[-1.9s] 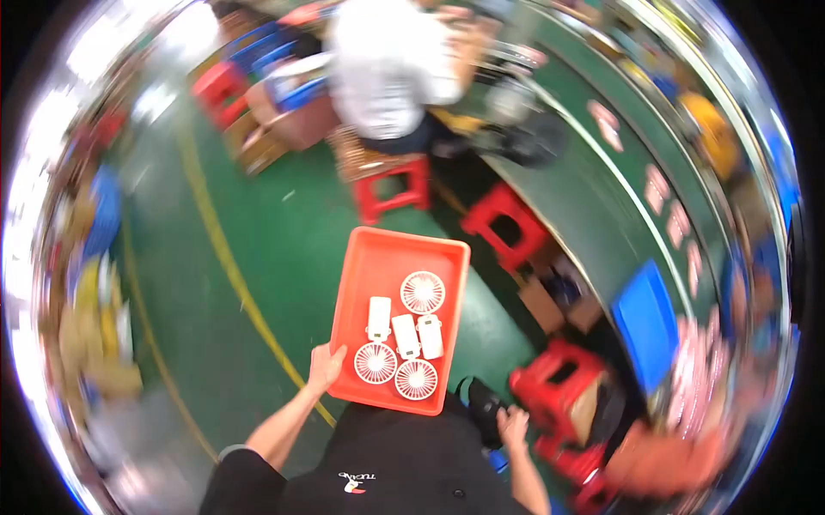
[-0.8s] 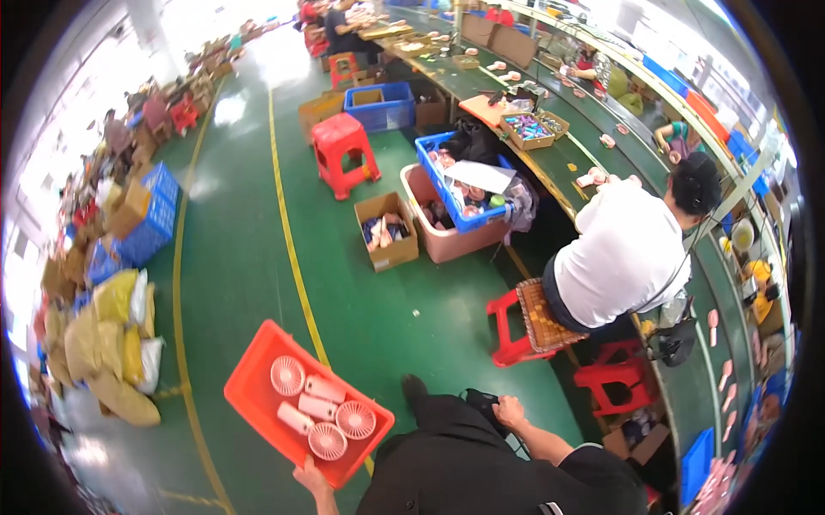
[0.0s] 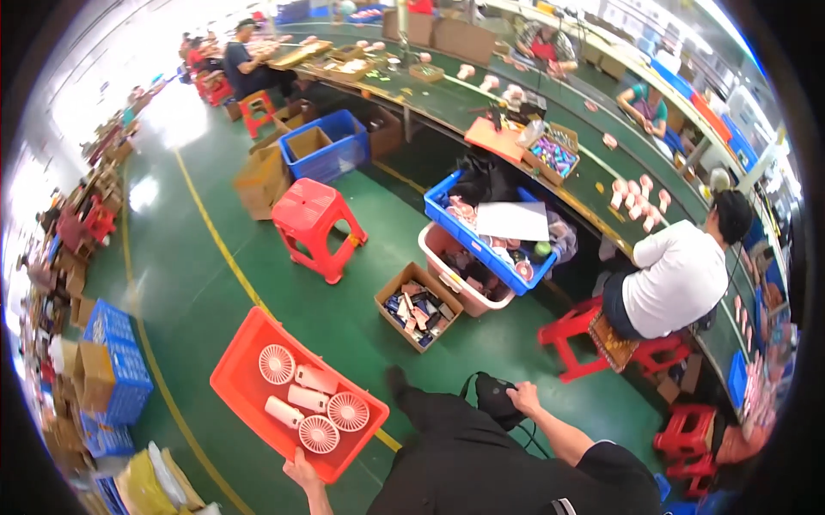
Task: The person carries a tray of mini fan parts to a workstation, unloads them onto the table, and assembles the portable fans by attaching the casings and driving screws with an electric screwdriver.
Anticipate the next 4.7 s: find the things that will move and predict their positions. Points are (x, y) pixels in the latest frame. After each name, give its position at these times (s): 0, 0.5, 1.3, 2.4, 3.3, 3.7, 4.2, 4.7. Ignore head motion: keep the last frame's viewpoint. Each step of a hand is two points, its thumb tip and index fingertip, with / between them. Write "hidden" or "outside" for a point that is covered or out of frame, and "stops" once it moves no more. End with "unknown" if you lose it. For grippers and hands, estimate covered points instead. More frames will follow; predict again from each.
red plastic tray: (298, 393) (260, 242) (373, 111) (420, 90) (416, 90) (424, 81) (362, 98) (322, 131)
pink mini fan: (307, 426) (251, 308) (355, 148) (405, 128) (399, 133) (418, 120) (444, 103) (442, 106)
pink mini fan: (294, 371) (261, 261) (389, 139) (430, 124) (463, 103) stops
pink mini fan: (331, 407) (277, 298) (376, 153) (422, 132) (465, 120) stops
black pouch with cable: (498, 399) (450, 324) (481, 240) hidden hidden hidden hidden hidden
pink fan handle cover: (284, 412) (239, 288) (359, 138) (408, 122) (397, 125) (404, 113) (438, 101) (437, 103)
left hand: (297, 450)/(296, 443) (238, 316)/(240, 315) (335, 143)/(336, 146) (391, 121)/(387, 126) (377, 122)/(377, 126) (391, 119)/(390, 123) (346, 147)/(346, 154) (310, 171)/(309, 177)
right hand: (506, 391)/(513, 392) (467, 304)/(472, 312) (491, 232)/(489, 240) (414, 129)/(427, 123) (440, 104)/(447, 103) (400, 113)/(406, 110) (435, 101)/(439, 97) (418, 104)/(423, 103)

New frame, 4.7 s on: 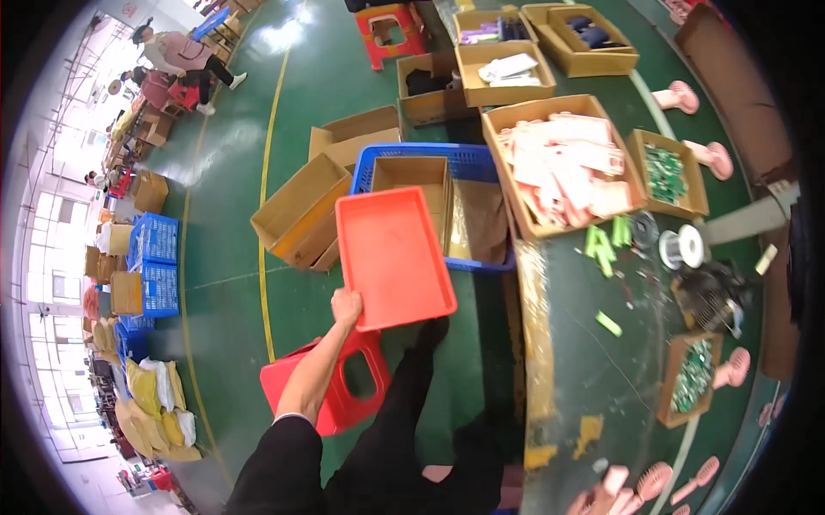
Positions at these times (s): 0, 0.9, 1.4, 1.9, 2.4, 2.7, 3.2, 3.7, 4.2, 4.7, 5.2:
red plastic tray: (393, 257) (414, 240) stops
pink mini fan: (610, 489) (610, 489) (610, 489) (610, 489) (610, 489) (610, 489) (592, 495) (651, 475) (623, 507) (641, 472) (624, 495)
pink mini fan: (596, 512) (596, 512) (596, 512) (596, 512) (596, 512) (596, 512) (596, 512) (619, 497) (637, 503) (653, 508) (653, 508)
red plastic stool: (325, 384) (329, 377) (368, 399) (399, 409) hidden hidden hidden hidden hidden hidden hidden
pink fan handle cover: (615, 479) (615, 479) (615, 479) (615, 479) (615, 479) (615, 479) (602, 482) (631, 479) (609, 502) (620, 479) (607, 505)
left hand: (354, 293)/(353, 293) (347, 412)/(344, 406) (431, 434)/(430, 431) (448, 425)/(448, 423) (423, 393)/(424, 391) (441, 359)/(444, 356) (584, 469)/(610, 479) (618, 486)/(624, 477) (597, 505)/(608, 494) (617, 478)/(618, 469) (596, 505)/(613, 492)
right hand: (574, 480)/(592, 473) (462, 490)/(467, 481) (460, 508)/(473, 500) (513, 503)/(531, 498) outside (556, 503)/(595, 513) (562, 504)/outside (597, 494)/(629, 501) outside/(642, 505) (621, 499)/(629, 495) outside

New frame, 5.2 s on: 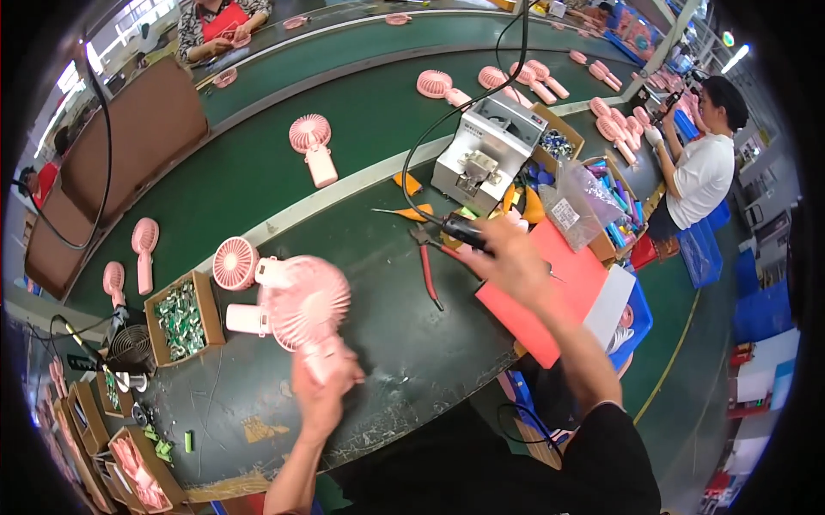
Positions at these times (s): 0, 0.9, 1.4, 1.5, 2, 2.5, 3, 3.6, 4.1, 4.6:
pink mini fan: (316, 328) (388, 257) (384, 259) (383, 260) (387, 263) (393, 261) (401, 262) (415, 259) (359, 301) (303, 338)
pink mini fan: (254, 268) (254, 268) (254, 268) (254, 268) (254, 268) (254, 268) (254, 268) (254, 268) (254, 268) (248, 292)
pink mini fan: (262, 319) (262, 319) (262, 319) (262, 319) (262, 319) (262, 319) (262, 319) (262, 319) (262, 319) (248, 349)
black electric screwdriver: (487, 241) (465, 133) (450, 165) (440, 171) (427, 186) (424, 183) (411, 187) (478, 176) (452, 238) (452, 238)
pink fan handle cover: (325, 359) (389, 295) (392, 294) (392, 294) (395, 295) (400, 295) (407, 296) (418, 288) (371, 336) (319, 372)
left hand: (344, 361)/(328, 336) (392, 275)/(404, 264) (404, 289)/(398, 266) (406, 289)/(398, 267) (410, 289)/(398, 267) (413, 291)/(405, 268) (417, 294)/(411, 270) (427, 298)/(416, 272) (378, 341)/(354, 321) (330, 377)/(306, 358)
right hand: (462, 261)/(472, 232) (501, 101)/(432, 78) (423, 197)/(416, 121) (414, 205)/(408, 131) (383, 224)/(387, 170) (402, 204)/(405, 169) (406, 206)/(398, 165) (495, 146)/(468, 117) (324, 254)/(319, 214) (287, 307)/(282, 275)

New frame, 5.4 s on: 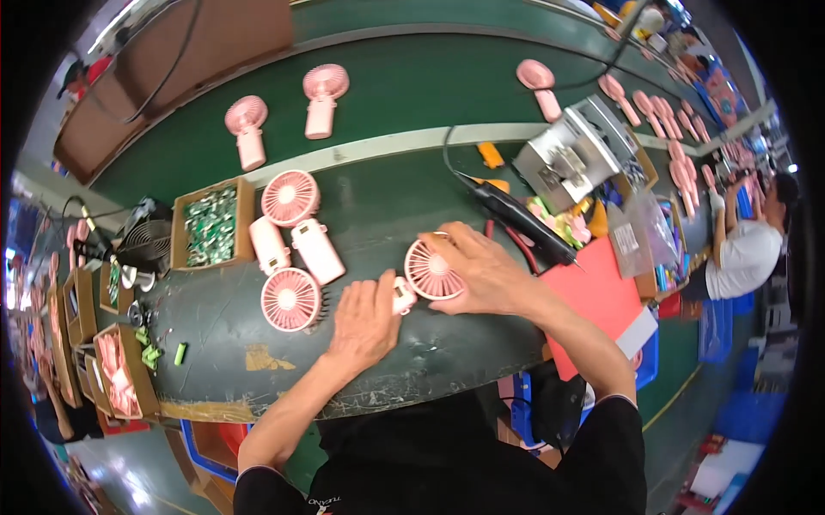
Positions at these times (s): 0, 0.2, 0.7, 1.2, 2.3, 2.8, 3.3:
pink fan handle cover: (393, 300) (382, 292) (391, 310) (388, 297) (391, 297) (381, 254) (374, 243)
left hand: (393, 310)/(392, 272) (396, 302)/(381, 264) (403, 328)/(391, 285) (393, 319)/(382, 281) (391, 318)/(378, 297) (384, 280)/(368, 258) (401, 322)/(397, 287)
right hand: (443, 300)/(429, 234) (431, 294)/(420, 231) (431, 307)/(423, 249) (443, 298)/(417, 243) (456, 303)/(421, 256) (457, 303)/(434, 257) (455, 305)/(429, 258)

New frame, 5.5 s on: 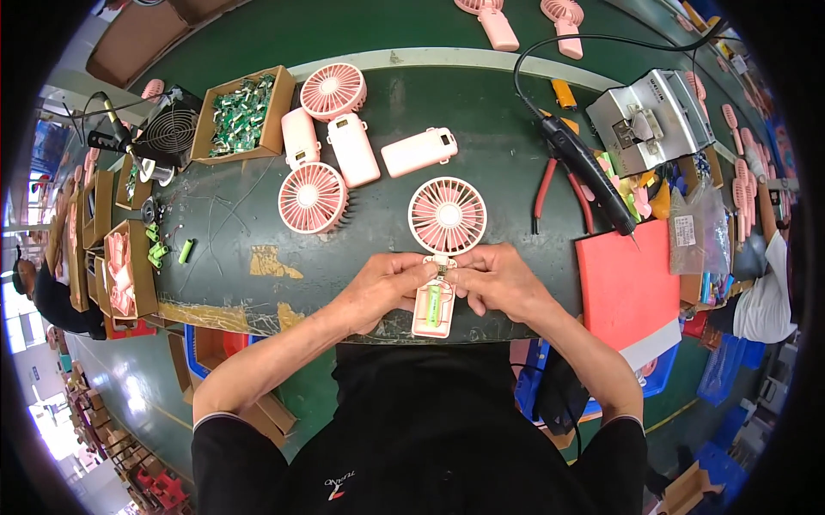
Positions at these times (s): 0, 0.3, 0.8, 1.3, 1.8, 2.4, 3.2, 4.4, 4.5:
pink mini fan: (441, 255) (437, 255) (438, 257) (440, 256) (442, 257) (442, 254) (262, 436) (428, 258) (429, 257)
pink fan handle cover: (419, 152) (419, 152) (419, 152) (419, 152) (419, 152) (419, 152) (403, 159) (517, 249) (515, 251)
left hand: (432, 267)/(442, 272) (437, 281)/(444, 276) (434, 267)/(444, 271) (445, 267)/(449, 273) (445, 267)/(448, 272) (442, 259)/(449, 269) (378, 434)/(391, 386) (438, 271)/(448, 275) (439, 271)/(448, 275)
right hand: (450, 276)/(450, 285) (449, 277)/(445, 280) (451, 278)/(449, 287) (459, 270)/(451, 277) (461, 272)/(450, 277) (463, 268)/(455, 277) (416, 176)/(404, 154) (523, 271)/(530, 232) (523, 272)/(531, 234)

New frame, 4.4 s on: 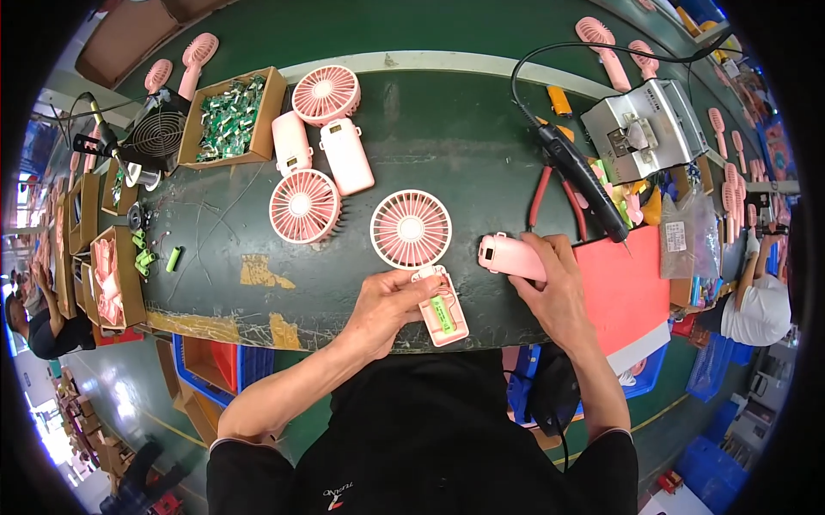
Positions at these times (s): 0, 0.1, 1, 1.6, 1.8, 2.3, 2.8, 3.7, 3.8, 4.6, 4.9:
pink mini fan: (424, 267) (425, 266) (442, 243) (446, 238) (448, 236) (447, 240) (447, 241) (446, 238) (445, 238) (427, 243) (430, 243)
pink fan handle cover: (513, 257) (511, 259) (500, 279) (478, 270) (474, 271) (473, 269) (474, 269) (471, 268) (470, 269) (457, 284) (447, 295)
left hand: (435, 279)/(443, 283) (435, 279)/(444, 283) (434, 233)/(460, 248) (424, 223)/(468, 243) (426, 224)/(467, 241) (456, 240)/(470, 244) (460, 240)/(471, 245) (460, 243)/(468, 245) (459, 244)/(467, 244) (438, 260)/(454, 245) (430, 276)/(453, 250)
right hand: (518, 278)/(526, 240) (518, 280)/(526, 242) (495, 300)/(513, 269) (477, 284)/(497, 260) (474, 287)/(494, 262) (472, 286)/(494, 274) (472, 286)/(494, 272) (468, 293)/(491, 270) (468, 297)/(488, 268) (441, 326)/(446, 319) (429, 343)/(422, 323)

